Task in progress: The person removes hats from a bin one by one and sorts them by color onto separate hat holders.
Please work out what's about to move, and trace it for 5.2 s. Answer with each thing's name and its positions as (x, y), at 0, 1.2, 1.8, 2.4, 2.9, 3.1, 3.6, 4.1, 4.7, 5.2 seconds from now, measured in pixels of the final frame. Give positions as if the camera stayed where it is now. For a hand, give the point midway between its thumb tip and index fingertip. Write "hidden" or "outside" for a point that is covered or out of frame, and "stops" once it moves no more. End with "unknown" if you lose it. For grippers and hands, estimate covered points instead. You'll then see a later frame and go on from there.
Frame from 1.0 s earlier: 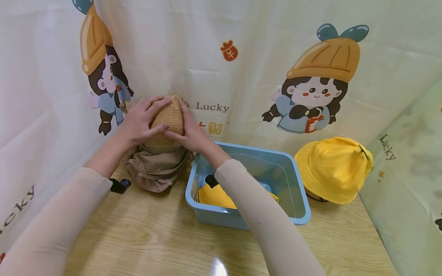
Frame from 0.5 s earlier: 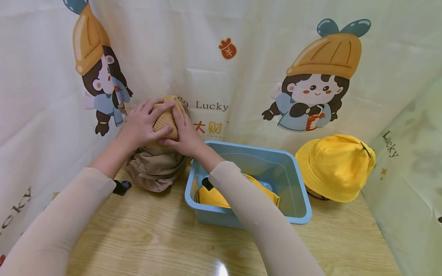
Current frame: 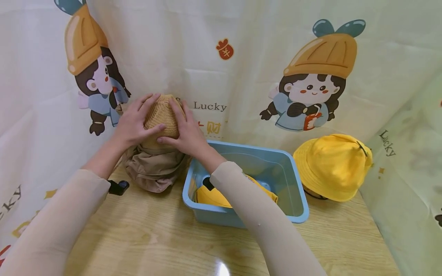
left hand: (161, 110) (154, 115) (149, 118) (152, 118) (153, 118) (157, 119) (161, 124) (166, 126) (181, 131) (213, 180)
right hand: (160, 119) (155, 116) (161, 115) (171, 124) (171, 122) (165, 119) (166, 123) (168, 125) (187, 130) (209, 152)

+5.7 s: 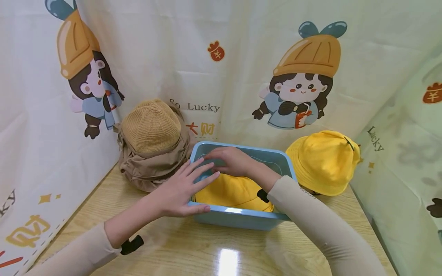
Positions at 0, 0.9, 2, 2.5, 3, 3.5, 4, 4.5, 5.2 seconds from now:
yellow bucket hat with green sprout: (233, 193) (236, 196) (236, 196) (237, 195) (237, 195) (236, 194) (236, 187) (241, 176) (250, 154)
right hand: (206, 166) (217, 184) (224, 181) (227, 182) (228, 180) (229, 178) (232, 167) (240, 156) (255, 133)

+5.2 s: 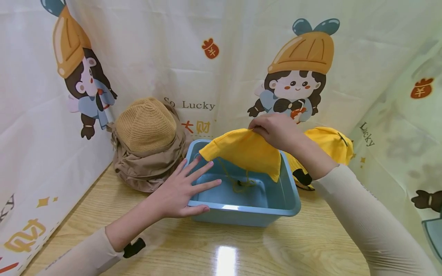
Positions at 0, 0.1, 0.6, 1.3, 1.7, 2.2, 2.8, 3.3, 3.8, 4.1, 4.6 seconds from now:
yellow bucket hat with green sprout: (247, 151) (248, 149) (255, 139) (267, 160) (279, 160) (320, 137) (346, 110) (342, 113) (342, 118) (326, 124) (331, 136)
left hand: (214, 198) (214, 197) (214, 198) (214, 198) (214, 198) (214, 198) (215, 198) (228, 189) (312, 129) (318, 122) (322, 114)
right hand: (251, 130) (255, 126) (267, 114) (286, 121) (297, 117) (351, 86) (382, 81) (337, 110) (326, 117) (339, 117) (338, 119)

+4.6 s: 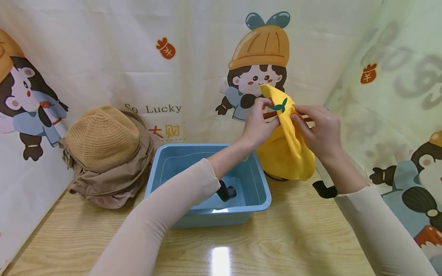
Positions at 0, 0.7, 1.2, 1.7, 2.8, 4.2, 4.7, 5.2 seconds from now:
yellow bucket hat with green sprout: (289, 129) (298, 118) (292, 141) (288, 145) stops
left hand: (279, 108) (285, 87) (291, 122) (275, 126) (300, 142) (289, 140) (302, 142) (297, 130)
right hand: (294, 111) (330, 90) (315, 124) (309, 125) (291, 143) (297, 120) (283, 157) (292, 149)

